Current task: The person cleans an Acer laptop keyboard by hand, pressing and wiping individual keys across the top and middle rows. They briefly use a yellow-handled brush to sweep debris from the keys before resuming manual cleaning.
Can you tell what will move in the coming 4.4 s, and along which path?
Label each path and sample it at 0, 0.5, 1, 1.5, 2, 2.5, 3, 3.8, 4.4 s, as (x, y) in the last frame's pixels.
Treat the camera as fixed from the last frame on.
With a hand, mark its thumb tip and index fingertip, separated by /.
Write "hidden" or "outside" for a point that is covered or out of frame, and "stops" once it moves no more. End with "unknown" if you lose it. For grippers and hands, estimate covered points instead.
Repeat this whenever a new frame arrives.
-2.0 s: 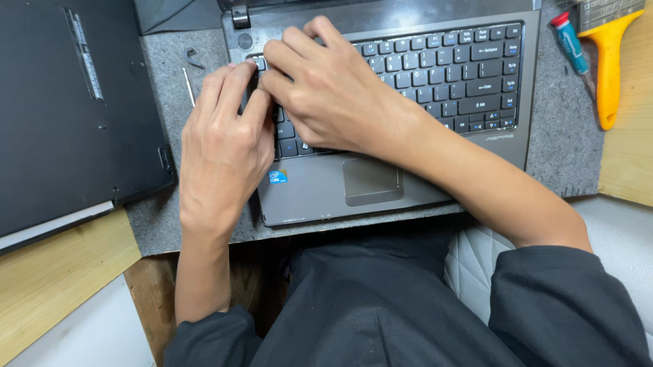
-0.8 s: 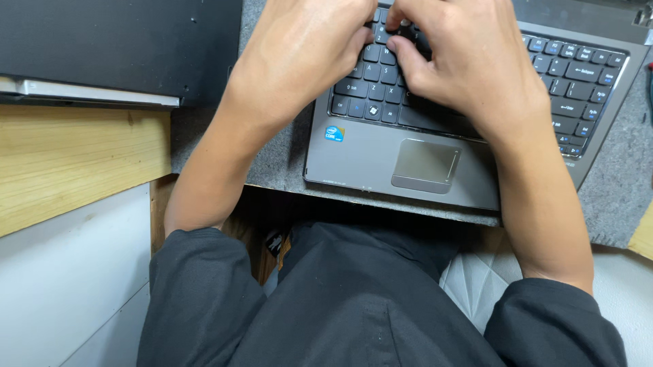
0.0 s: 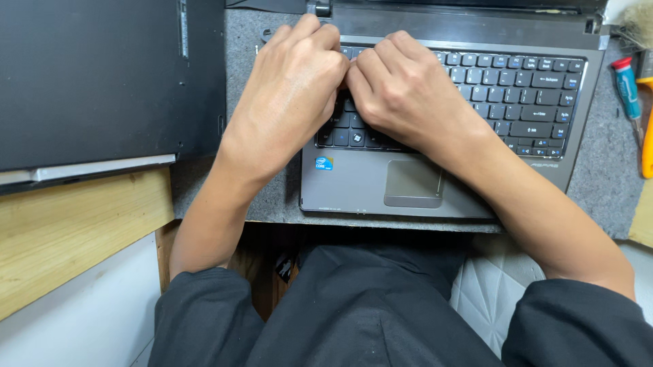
black keycap: hidden (377, 29) (370, 52) (349, 70) hidden hidden hidden hidden hidden
left hand: (318, 66)/(317, 92) (350, 95)/(354, 75) (350, 74)/(337, 72) (341, 86)/(333, 78) (336, 83)/(326, 83) (333, 76)/(324, 84) (337, 85)/(329, 79) (337, 66)/(325, 87) (341, 89)/(342, 73)
right hand: (367, 59)/(375, 91) (392, 20)/(388, 31) (380, 42)/(380, 50) (370, 49)/(386, 80) (376, 84)/(369, 77) (372, 87)/(370, 89) (360, 81)/(355, 64) (361, 71)/(371, 84) (376, 75)/(383, 63)

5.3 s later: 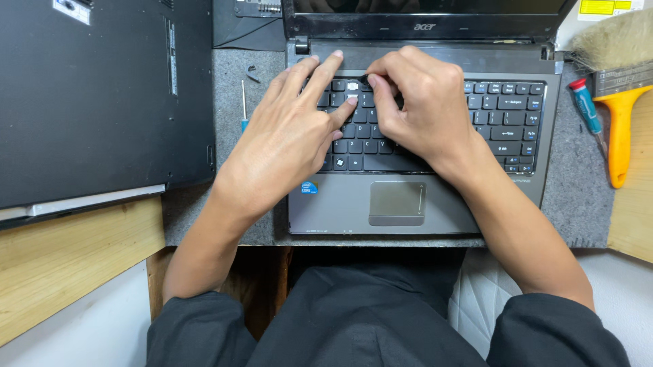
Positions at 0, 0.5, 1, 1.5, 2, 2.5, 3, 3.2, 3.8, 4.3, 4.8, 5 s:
yellow-handled brush: (622, 101) (622, 101) (622, 101) (622, 101) (622, 101) (622, 101) (622, 101) (622, 101) (622, 101) (622, 101) (622, 95) (643, 84)
black keycap: (365, 80) (351, 100) (349, 99) (352, 96) (353, 95) hidden hidden hidden hidden hidden hidden hidden
left hand: (336, 129)/(349, 101) (330, 122)/(332, 113) (332, 126)/(344, 95) (337, 125)/(350, 86) (336, 123)/(350, 89) (340, 106)/(347, 92) (342, 110)/(347, 105) (335, 117)/(351, 97) (353, 132)/(363, 92) (361, 104)/(348, 103) (350, 123)/(358, 120) (349, 124)/(355, 120)
right hand: (380, 75)/(375, 80) (368, 97)/(377, 119) (355, 116)/(362, 112) (368, 124)/(358, 99) (366, 110)/(355, 99) (375, 101)/(377, 83) (375, 87)/(384, 110) (390, 83)/(381, 91) (389, 86)/(387, 92) (383, 92)/(383, 100) (618, 125)/outside (641, 129)/outside

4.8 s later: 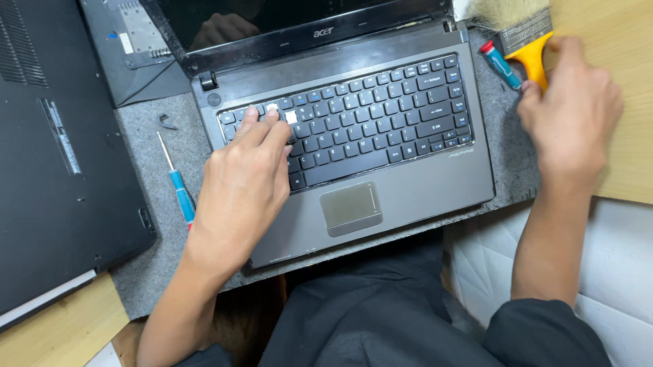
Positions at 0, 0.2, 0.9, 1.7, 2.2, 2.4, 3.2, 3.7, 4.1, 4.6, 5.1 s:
yellow-handled brush: (530, 49) (542, 37) (500, 108) (443, 105) (307, 89) (441, 13) (587, 19) (595, 39) (576, 77) (524, 68) (506, 85)
left hand: (277, 151)/(283, 146) (277, 152)/(281, 147) (280, 160)/(280, 163) (270, 175)/(273, 179) (250, 187)/(280, 174) (257, 181)/(269, 187) (274, 149)/(268, 155) (276, 141)/(275, 143) (272, 140)/(272, 138) (268, 131)/(276, 123) (271, 131)/(273, 129)
right hand: (535, 77)/(559, 40) (553, 78)/(581, 38) (556, 198)/(536, 159) (452, 106)/(495, 86) (307, 85)/(331, 46) outside/(476, 1) (610, 0)/(583, 61) (618, 31)/(612, 51) (544, 73)/(617, 33) (520, 44)/(542, 49) (291, 133)/(288, 127)

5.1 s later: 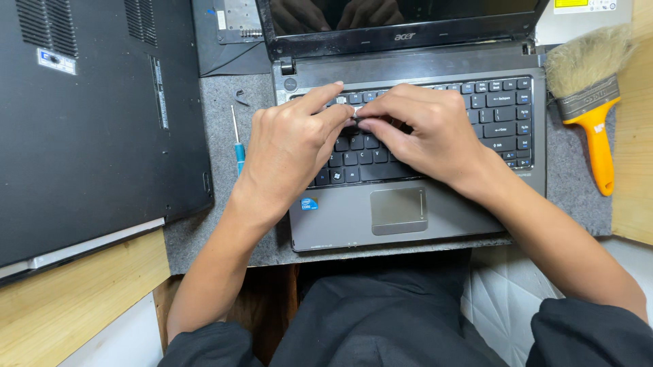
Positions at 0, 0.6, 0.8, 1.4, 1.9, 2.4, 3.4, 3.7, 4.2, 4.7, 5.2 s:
black keycap: (356, 118) (355, 112) (355, 111) (354, 112) (368, 109) hidden hidden hidden hidden hidden hidden
left hand: (344, 115)/(347, 114) (325, 127)/(342, 124) (337, 125)/(344, 118) (337, 125)/(345, 113) (331, 125)/(341, 126) (350, 121)/(349, 116) (357, 127)/(363, 111) (352, 122)/(361, 112) (344, 130)/(361, 113) (343, 127)/(355, 127) (340, 135)/(376, 103)
right hand: (363, 121)/(362, 114) (377, 118)/(363, 111) (377, 126)/(362, 108) (368, 127)/(357, 111) (375, 112)/(376, 101) (388, 94)/(384, 105) (391, 94)/(387, 103) (377, 104)/(382, 112) (380, 118)/(381, 119) (381, 116)/(386, 122) (391, 105)/(392, 99)

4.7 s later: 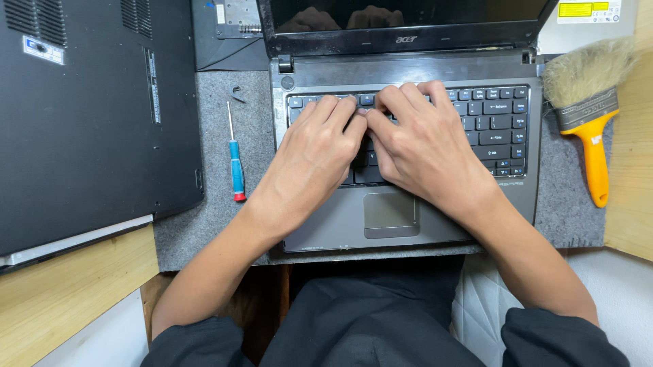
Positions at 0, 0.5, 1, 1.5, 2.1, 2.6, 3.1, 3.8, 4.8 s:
black keycap: hidden hidden (400, 94) (397, 105) (385, 113) (382, 113) hidden hidden hidden
left hand: (340, 131)/(352, 132) (337, 139)/(374, 108) (376, 136)/(387, 106) (376, 141)/(379, 106) (375, 138)/(379, 107) (373, 134)/(376, 107) (378, 136)/(382, 106) (374, 130)/(384, 106) (389, 135)/(394, 104)
right hand: (379, 121)/(383, 127) (389, 110)/(391, 105) (414, 86)/(412, 92) (405, 99)/(406, 112) (393, 118)/(395, 120) (392, 120)/(398, 124) (411, 119)/(406, 102) (417, 101)/(424, 118) (406, 106)/(410, 112)

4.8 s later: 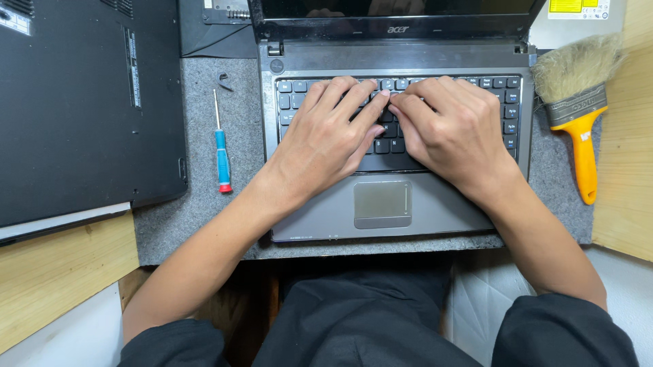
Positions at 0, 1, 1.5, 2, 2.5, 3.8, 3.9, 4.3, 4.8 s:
black keycap: (393, 97) (405, 97) (412, 86) (417, 91) (407, 98) hidden hidden hidden hidden
left hand: (378, 126)/(384, 93) (378, 121)/(395, 97) (386, 128)/(401, 93) (400, 130)/(403, 96) (393, 126)/(390, 97) (394, 121)/(411, 96) (394, 121)/(412, 96) (391, 121)/(413, 97) (410, 134)/(416, 97)
right hand: (396, 95)/(400, 102) (407, 94)/(412, 93) (426, 76)/(431, 86) (426, 82)/(430, 89) (412, 98)/(418, 104) (429, 101)/(431, 83) (423, 99)/(427, 84) (452, 84)/(441, 92) (445, 87)/(443, 95)

